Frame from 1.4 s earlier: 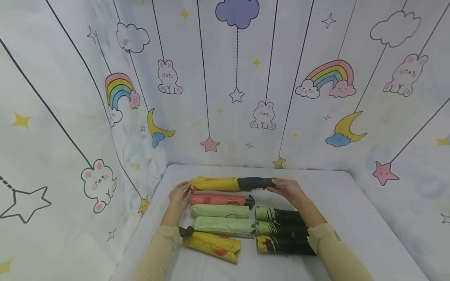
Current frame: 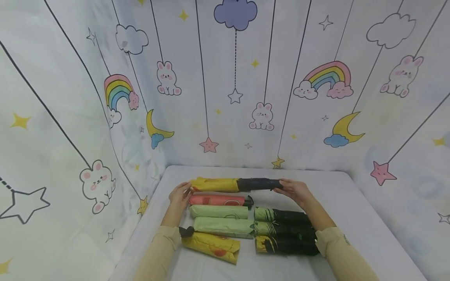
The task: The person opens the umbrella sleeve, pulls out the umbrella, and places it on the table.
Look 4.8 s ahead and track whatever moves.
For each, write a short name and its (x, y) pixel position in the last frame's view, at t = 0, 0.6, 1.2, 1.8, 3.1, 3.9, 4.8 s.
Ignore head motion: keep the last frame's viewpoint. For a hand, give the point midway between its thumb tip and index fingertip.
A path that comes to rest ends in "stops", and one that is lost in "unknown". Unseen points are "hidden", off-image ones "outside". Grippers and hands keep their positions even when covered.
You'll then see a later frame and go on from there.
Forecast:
black folded umbrella with yellow tip: (257, 184) (259, 184) (261, 185) (262, 184) (266, 185) (271, 185) (278, 192)
right hand: (281, 181) (284, 182) (288, 182) (289, 182) (294, 183) (304, 184) (310, 191)

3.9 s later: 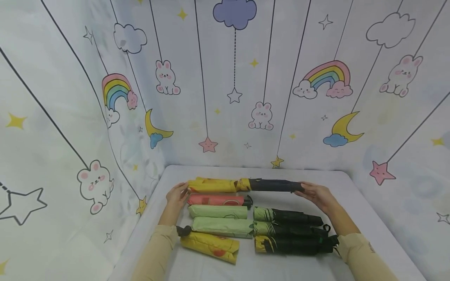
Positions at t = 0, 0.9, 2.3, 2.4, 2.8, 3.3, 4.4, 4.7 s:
black folded umbrella with yellow tip: (270, 185) (277, 191) (281, 196) stops
left hand: (187, 184) (189, 185) (195, 190) (194, 190) (192, 192) (191, 195) stops
right hand: (303, 184) (309, 191) (316, 200) (316, 199) (313, 191) (291, 188) (256, 201) (252, 203)

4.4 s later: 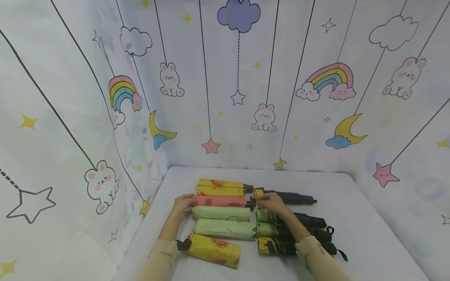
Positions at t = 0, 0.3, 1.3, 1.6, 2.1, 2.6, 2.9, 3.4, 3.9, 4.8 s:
black folded umbrella with red tip: (251, 204) (251, 204) (251, 203) (249, 202) (248, 199) (249, 197) (250, 196) (251, 195) stops
right hand: (259, 203) (255, 205) (253, 207) (252, 204) (251, 199) (250, 198) (252, 197) (254, 196) (255, 194) (258, 192)

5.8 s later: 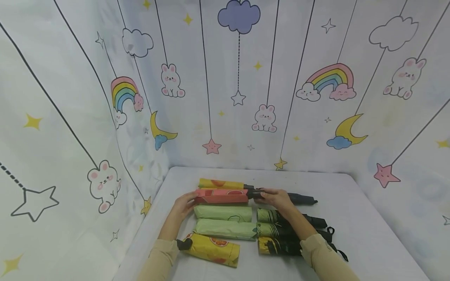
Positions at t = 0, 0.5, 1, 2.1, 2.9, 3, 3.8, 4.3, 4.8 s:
black folded umbrella with red tip: (254, 194) (255, 193) (256, 193) (258, 194) (260, 194) (261, 194) (263, 194) stops
right hand: (263, 192) (266, 192) (268, 192) (273, 191) (279, 192) (279, 192) (281, 192) (284, 192) (285, 192)

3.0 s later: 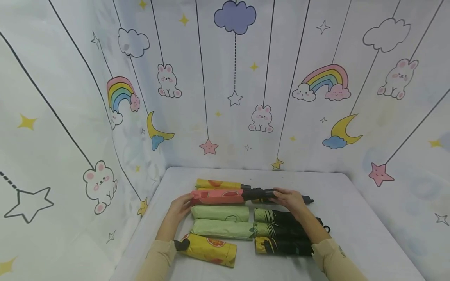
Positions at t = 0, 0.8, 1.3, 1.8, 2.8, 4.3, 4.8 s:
black folded umbrella with red tip: (258, 194) (260, 194) (261, 194) (262, 194) (264, 194) (272, 196) (275, 197)
right hand: (276, 191) (278, 191) (280, 191) (282, 192) (285, 191) (299, 194) (303, 196)

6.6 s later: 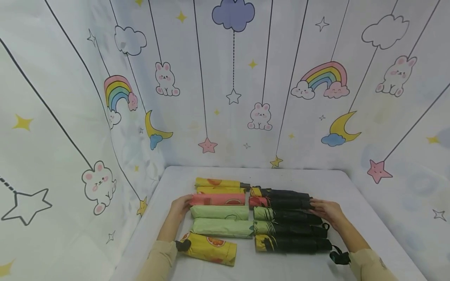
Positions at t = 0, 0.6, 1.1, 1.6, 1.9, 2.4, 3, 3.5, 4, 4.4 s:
left hand: (193, 197) (194, 198) (193, 197) (192, 192) (192, 185) (194, 178) (197, 178) stops
right hand: (317, 203) (314, 204) (320, 201) (303, 191) (288, 186) (266, 181) (252, 183) (251, 187) (250, 188) (247, 182)

